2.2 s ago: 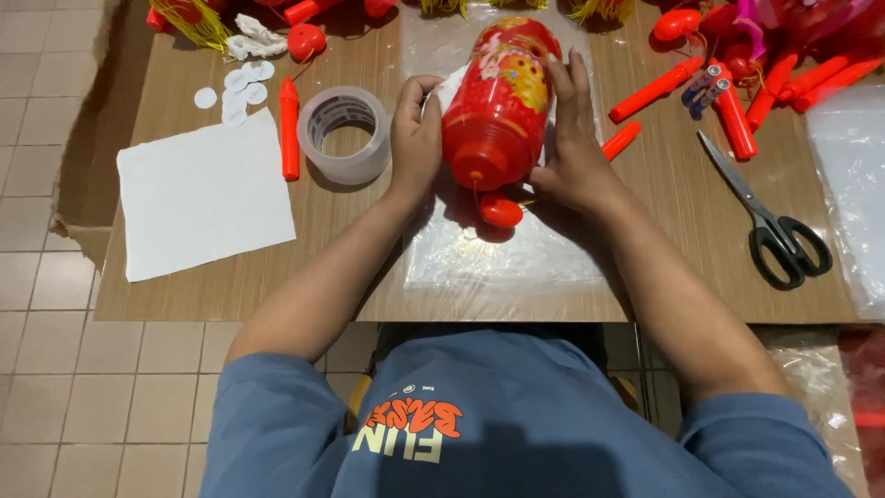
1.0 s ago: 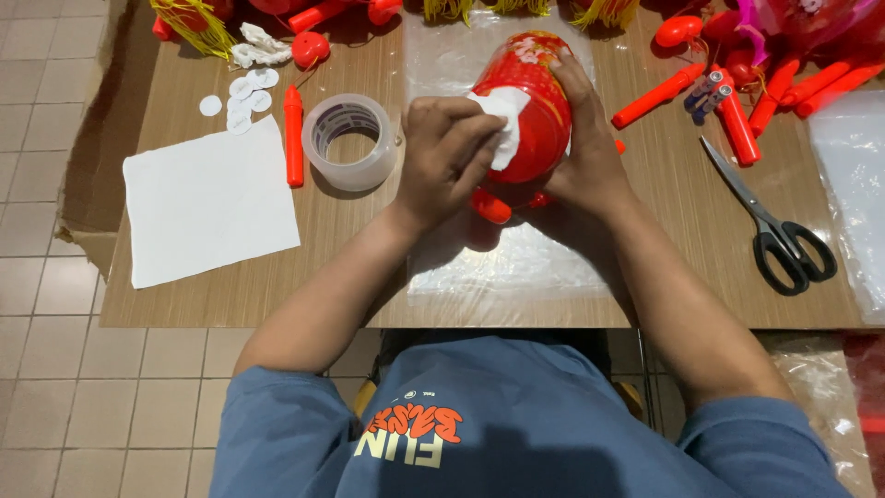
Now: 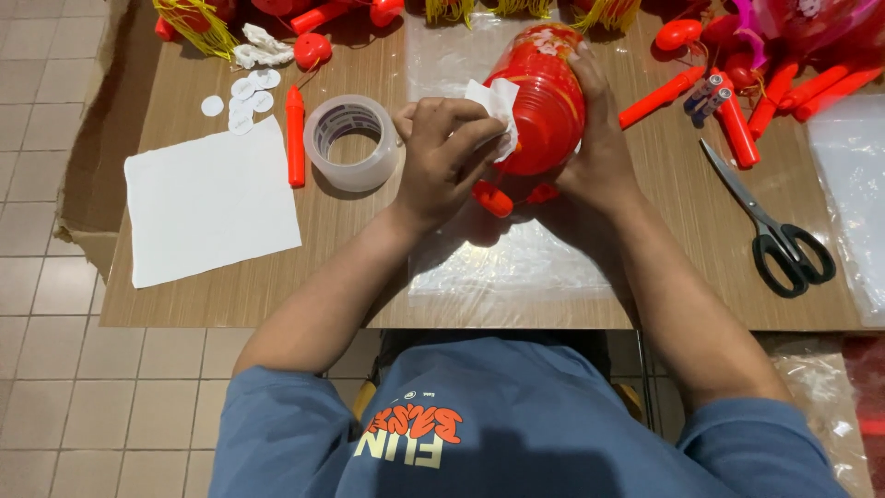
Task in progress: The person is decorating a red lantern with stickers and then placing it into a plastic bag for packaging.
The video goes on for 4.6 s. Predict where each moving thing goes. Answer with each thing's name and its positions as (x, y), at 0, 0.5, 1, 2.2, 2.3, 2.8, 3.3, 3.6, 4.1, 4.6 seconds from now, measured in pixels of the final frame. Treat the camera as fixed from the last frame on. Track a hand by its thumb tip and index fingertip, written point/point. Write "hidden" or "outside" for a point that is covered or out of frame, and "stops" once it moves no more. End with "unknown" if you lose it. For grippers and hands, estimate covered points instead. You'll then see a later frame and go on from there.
red decorated lantern: (535, 100) (529, 104) (534, 101) (543, 100) (537, 105) (532, 103) (515, 110) (501, 101) (470, 86) (464, 77)
small white wiping tissue: (495, 111) (508, 120) (506, 115) (495, 112) (472, 94) (467, 91) (466, 94) (486, 109) (504, 100) (500, 101)
left hand: (500, 139)/(500, 125) (508, 143)/(512, 135) (504, 154)/(506, 139) (481, 142)/(487, 143) (465, 128)/(474, 115) (467, 125)/(467, 105) (459, 111)/(468, 100) (488, 130)/(492, 123) (494, 143)/(512, 116) (504, 152)/(505, 119)
right hand: (517, 152)/(570, 59) (516, 154)/(553, 67) (517, 155)/(572, 57) (523, 150)/(588, 49) (520, 158)/(577, 57) (516, 157)/(572, 58) (508, 194)/(549, 72) (511, 190)/(529, 83) (536, 129)/(534, 90) (506, 163)/(526, 106)

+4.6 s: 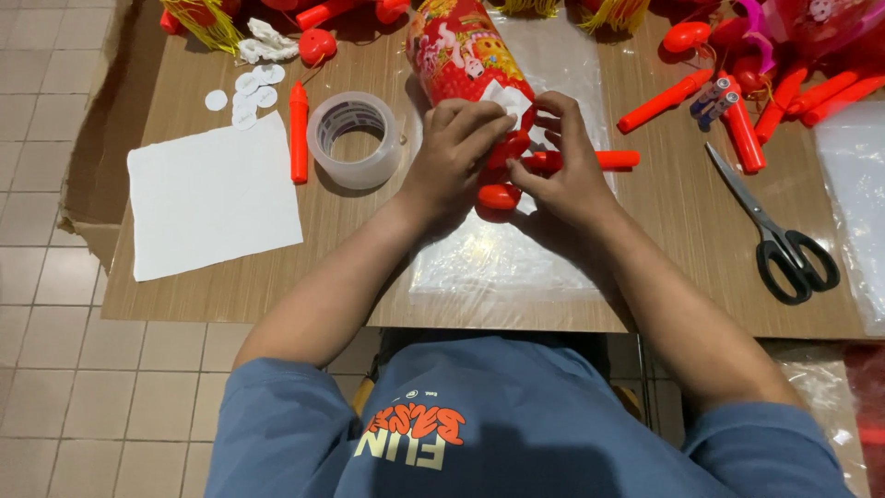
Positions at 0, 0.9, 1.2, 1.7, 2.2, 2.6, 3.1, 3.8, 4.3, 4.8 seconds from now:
red decorated lantern: (470, 76) (471, 83) (470, 88) (471, 94) (491, 93) (492, 93) (510, 96) (504, 115) (495, 111) (502, 129)
small white wiping tissue: (506, 101) (512, 112) (510, 118) (522, 130) (505, 115) (492, 103) (517, 126) (522, 131) (538, 152) (474, 88)
left hand: (509, 152)/(510, 119) (513, 147)/(528, 112) (507, 131)/(513, 99) (522, 149)/(533, 120) (499, 125)/(514, 87) (486, 110)/(499, 76) (510, 142)/(527, 107) (515, 142)/(531, 104) (540, 164)/(556, 132) (471, 99)/(478, 63)
right hand: (510, 163)/(531, 106) (513, 166)/(541, 125) (502, 181)/(529, 131) (508, 188)/(540, 152) (508, 182)/(554, 143) (503, 189)/(553, 142) (506, 174)/(548, 92) (509, 214)/(551, 104) (514, 211)/(550, 105) (510, 221)/(546, 102)

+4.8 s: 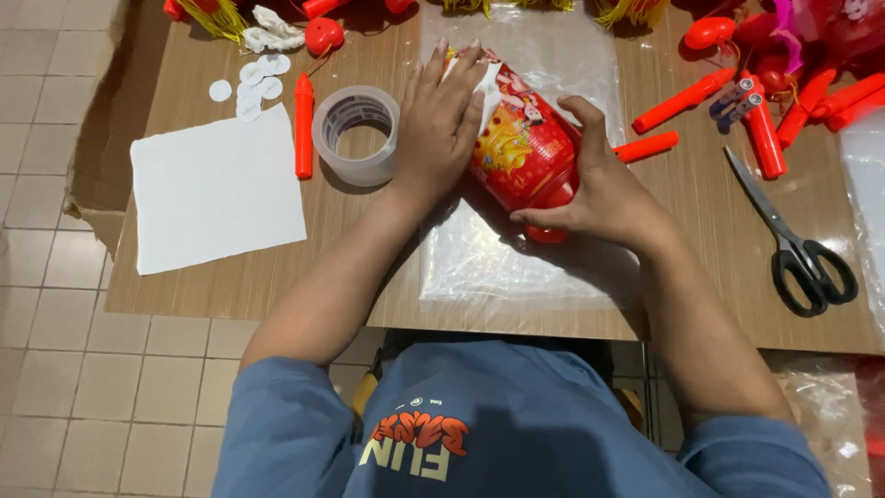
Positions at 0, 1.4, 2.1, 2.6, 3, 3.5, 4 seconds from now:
small white wiping tissue: (484, 87) (478, 87) (481, 91) (544, 154) (469, 75) (504, 104) (526, 128)
left hand: (480, 98)/(488, 61) (476, 94)/(483, 63) (474, 91)/(489, 61) (537, 158)/(555, 119) (461, 82)/(466, 42) (494, 107)/(512, 74) (516, 130)/(537, 93)
right hand: (517, 226)/(558, 105) (522, 226)/(547, 115) (515, 239)/(526, 137) (516, 221)/(555, 114) (516, 230)/(543, 125) (522, 223)/(546, 119) (524, 212)/(559, 116)

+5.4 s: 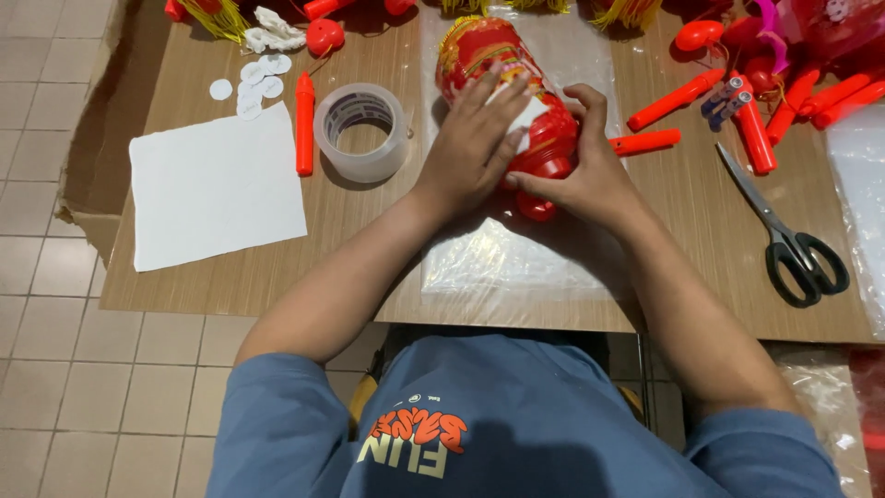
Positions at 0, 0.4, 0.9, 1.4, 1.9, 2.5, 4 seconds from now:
red decorated lantern: (507, 100) (499, 117) (508, 109) (513, 127) (509, 125) (501, 116) (500, 114)
small white wiping tissue: (523, 113) (499, 96) (546, 141) (500, 102) (530, 133) (540, 144) (542, 137)
left hand: (521, 135)/(533, 87) (496, 103)/(506, 64) (547, 160)/(561, 126) (498, 110)/(509, 69) (522, 140)/(536, 105) (535, 154)/(529, 143) (527, 150)/(538, 126)
right hand: (511, 183)/(563, 96) (516, 208)/(544, 103) (536, 194)/(566, 100) (516, 200)/(554, 99) (518, 214)/(550, 105) (522, 216)/(554, 119) (520, 211)/(552, 108)

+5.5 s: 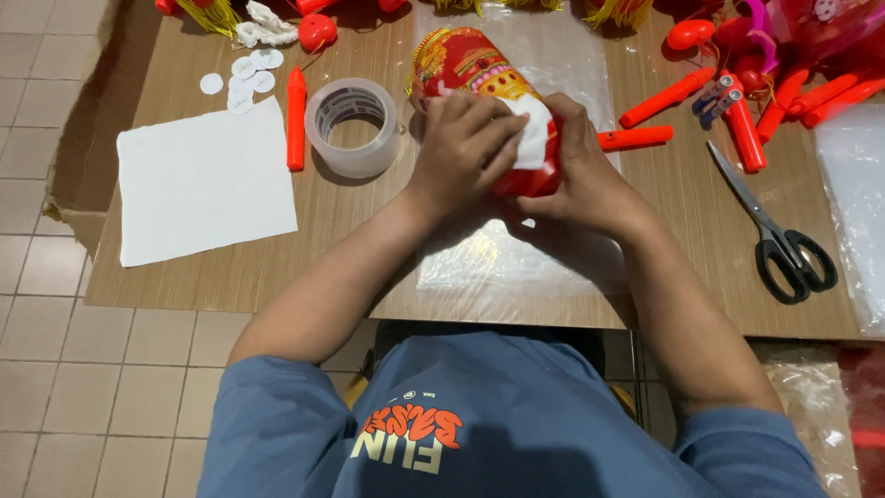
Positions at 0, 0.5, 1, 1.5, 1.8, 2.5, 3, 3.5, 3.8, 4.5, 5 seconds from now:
red decorated lantern: (489, 108) (499, 105) (498, 136) (493, 117) (500, 127) (500, 135) (507, 126) (512, 134) (505, 133) (505, 132) (499, 128)
small white wiping tissue: (528, 130) (520, 119) (466, 75) (537, 137) (480, 80) (484, 85) (524, 119) (503, 91) (468, 65) (455, 60) (519, 111)
left hand: (520, 139)/(524, 120) (506, 133)/(514, 111) (453, 86)/(458, 64) (523, 147)/(537, 130) (469, 96)/(472, 71) (470, 95)/(481, 79) (508, 135)/(520, 112) (485, 103)/(494, 77) (459, 80)/(465, 59) (453, 73)/(451, 69) (511, 120)/(511, 115)
right hand: (515, 208)/(540, 107) (507, 191)/(543, 100) (516, 226)/(526, 121) (511, 208)/(539, 112) (512, 218)/(538, 114) (511, 209)/(540, 107) (521, 199)/(543, 106) (516, 217)/(533, 104) (517, 219)/(539, 114) stops

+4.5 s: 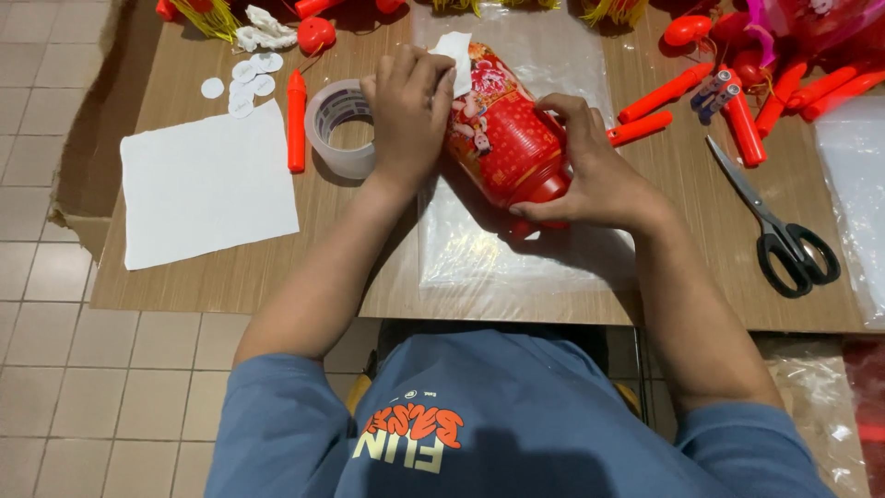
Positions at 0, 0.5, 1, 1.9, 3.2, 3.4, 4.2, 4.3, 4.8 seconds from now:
red decorated lantern: (505, 130) (498, 127) (503, 127) (502, 109) (507, 99) (493, 85) (490, 97) (494, 100) (504, 109)
small white wiping tissue: (454, 59) (517, 109) (463, 65) (545, 130) (482, 36) (560, 119) (550, 117) (533, 97) (502, 72)
left hand: (452, 73)/(450, 68) (510, 118)/(510, 113) (454, 75)/(454, 67) (540, 158)/(542, 131) (473, 42)/(478, 35) (556, 121)/(555, 115) (543, 109)/(543, 106) (528, 90)/(524, 92) (495, 83)/(501, 79)
right hand: (517, 217)/(536, 108) (516, 219)/(535, 110) (524, 215)/(535, 110) (520, 201)/(550, 96) (518, 191)/(542, 84) (523, 184)/(548, 81) (521, 191)/(546, 89) (518, 193)/(543, 89) (520, 200)/(542, 96)

